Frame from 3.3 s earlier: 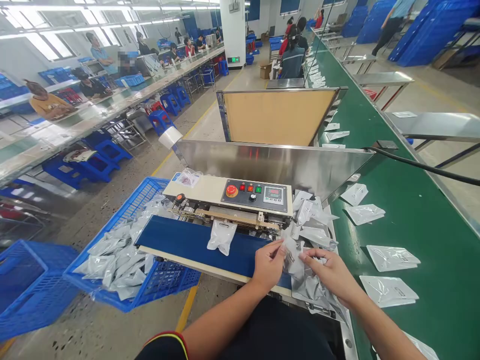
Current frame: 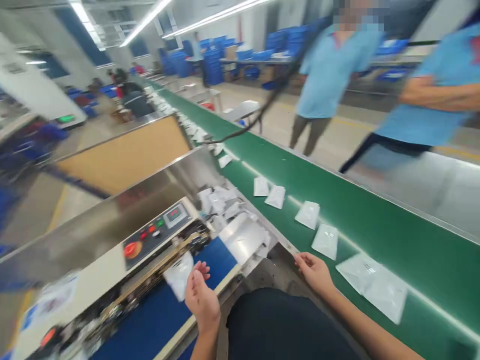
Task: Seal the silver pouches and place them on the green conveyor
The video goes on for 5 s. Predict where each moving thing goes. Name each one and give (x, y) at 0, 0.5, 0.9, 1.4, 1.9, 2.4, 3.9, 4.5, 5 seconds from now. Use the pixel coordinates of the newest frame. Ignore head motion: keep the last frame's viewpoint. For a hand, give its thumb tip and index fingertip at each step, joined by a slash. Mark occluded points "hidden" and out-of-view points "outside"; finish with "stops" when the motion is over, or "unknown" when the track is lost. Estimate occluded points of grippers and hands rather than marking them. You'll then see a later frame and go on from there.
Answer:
bunch of silver pouches: hidden hidden (436, 328) (401, 301) (274, 257) (234, 246) hidden (246, 248) (238, 241)
silver pouch: (325, 241) (325, 241) (325, 241) (355, 247) (249, 242) (214, 256) outside hidden hidden
silver pouch: hidden hidden hidden hidden hidden hidden (182, 261) (197, 256) (188, 262)
left hand: (195, 270)/(199, 263) (307, 240)/(298, 241) (334, 242)/(325, 244) (352, 245)/(354, 243) (236, 240)/(243, 248) (199, 255)/(207, 257) (224, 252)/(225, 244) (216, 244)/(226, 247) (197, 256)/(206, 259)

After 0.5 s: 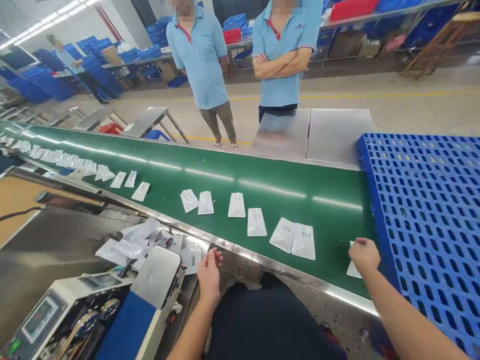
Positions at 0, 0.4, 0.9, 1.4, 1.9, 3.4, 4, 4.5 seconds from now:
bunch of silver pouches: hidden (322, 252) (291, 254) (172, 298) (135, 310) hidden (141, 308) (141, 300)
silver pouch: (257, 222) (257, 222) (266, 221) (163, 286) (130, 327) outside hidden hidden
left hand: (214, 248)/(217, 248) (244, 230)/(244, 233) (257, 225)/(260, 220) (138, 300)/(157, 298) (105, 343)/(124, 334) (116, 331)/(131, 310) (118, 319)/(139, 309) (102, 347)/(124, 336)

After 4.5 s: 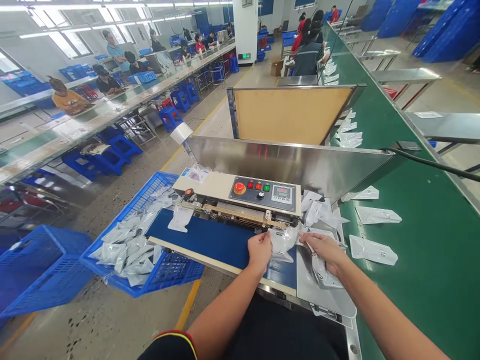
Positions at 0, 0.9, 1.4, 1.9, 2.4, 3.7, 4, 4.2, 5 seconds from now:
bunch of silver pouches: (323, 270) (298, 256) (257, 233) hidden hidden hidden hidden hidden hidden
silver pouch: (283, 242) (216, 227) (216, 227) hidden hidden hidden hidden hidden hidden
bunch of silver pouches: hidden hidden hidden hidden outside hidden (318, 280) (317, 279) (332, 287)
silver pouch: hidden hidden hidden hidden hidden (302, 265) (289, 249) (266, 242) (211, 226)
left hand: (270, 230)/(271, 238) (285, 239)/(285, 254) (264, 253)/(260, 244) outside outside (296, 244)/(291, 256) (282, 229)/(280, 243) (267, 241)/(264, 235) (293, 237)/(292, 251)
right hand: (298, 234)/(303, 239) (305, 241)/(311, 249) (322, 305)/(316, 315) unknown

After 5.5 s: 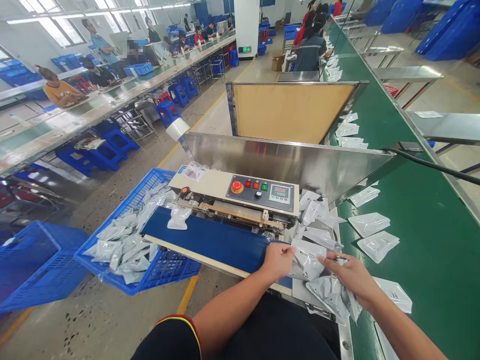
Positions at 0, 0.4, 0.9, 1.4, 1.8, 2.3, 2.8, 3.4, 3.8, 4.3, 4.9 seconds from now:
bunch of silver pouches: (334, 295) (307, 278) (324, 300) (351, 313) (323, 279) (303, 273) (284, 250) outside outside outside hidden
silver pouch: (307, 258) (277, 244) (237, 236) (237, 236) (237, 236) (237, 236) hidden hidden hidden hidden hidden
silver pouch: hidden hidden (301, 261) (302, 255) (274, 242) (235, 232) (235, 232) hidden hidden hidden hidden
silver pouch: hidden hidden hidden hidden hidden hidden hidden (425, 319) (425, 319) (425, 319) outside
left hand: (299, 247)/(295, 262) (271, 230)/(269, 238) (303, 265)/(302, 259) (288, 244)/(283, 261) (260, 235)/(262, 240) (287, 246)/(291, 253) (269, 232)/(272, 239) (342, 315)/(329, 304) outside/(351, 346) (386, 332)/(369, 317) outside
right hand: (316, 256)/(323, 261) (291, 240)/(295, 242) (303, 236)/(305, 233) (313, 254)/(318, 262) (295, 233)/(296, 239) (304, 249)/(301, 249) (289, 236)/(292, 243) outside outside (426, 355)/outside outside

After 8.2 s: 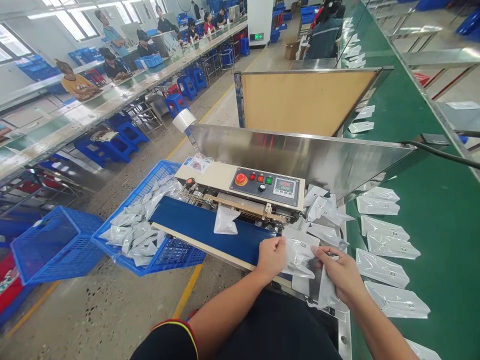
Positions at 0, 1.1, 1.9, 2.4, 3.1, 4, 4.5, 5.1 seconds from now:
bunch of silver pouches: (328, 288) (305, 262) (254, 236) (254, 236) hidden hidden hidden hidden
silver pouch: (299, 254) (227, 221) (227, 221) hidden hidden hidden hidden hidden
bunch of silver pouches: hidden hidden hidden hidden outside (337, 341) (332, 275) (303, 269)
silver pouch: hidden hidden hidden outside outside (322, 300) (304, 246) (261, 233)
left hand: (289, 238)/(283, 255) (297, 243)/(294, 254) (239, 225)/(239, 222) (351, 315)/(334, 302) (417, 359)/(404, 340) (312, 272)/(309, 275) (297, 238)/(297, 242) (275, 242)/(270, 233)
right hand: (309, 245)/(314, 252) (312, 250)/(311, 253) (331, 292)/(325, 294) unknown

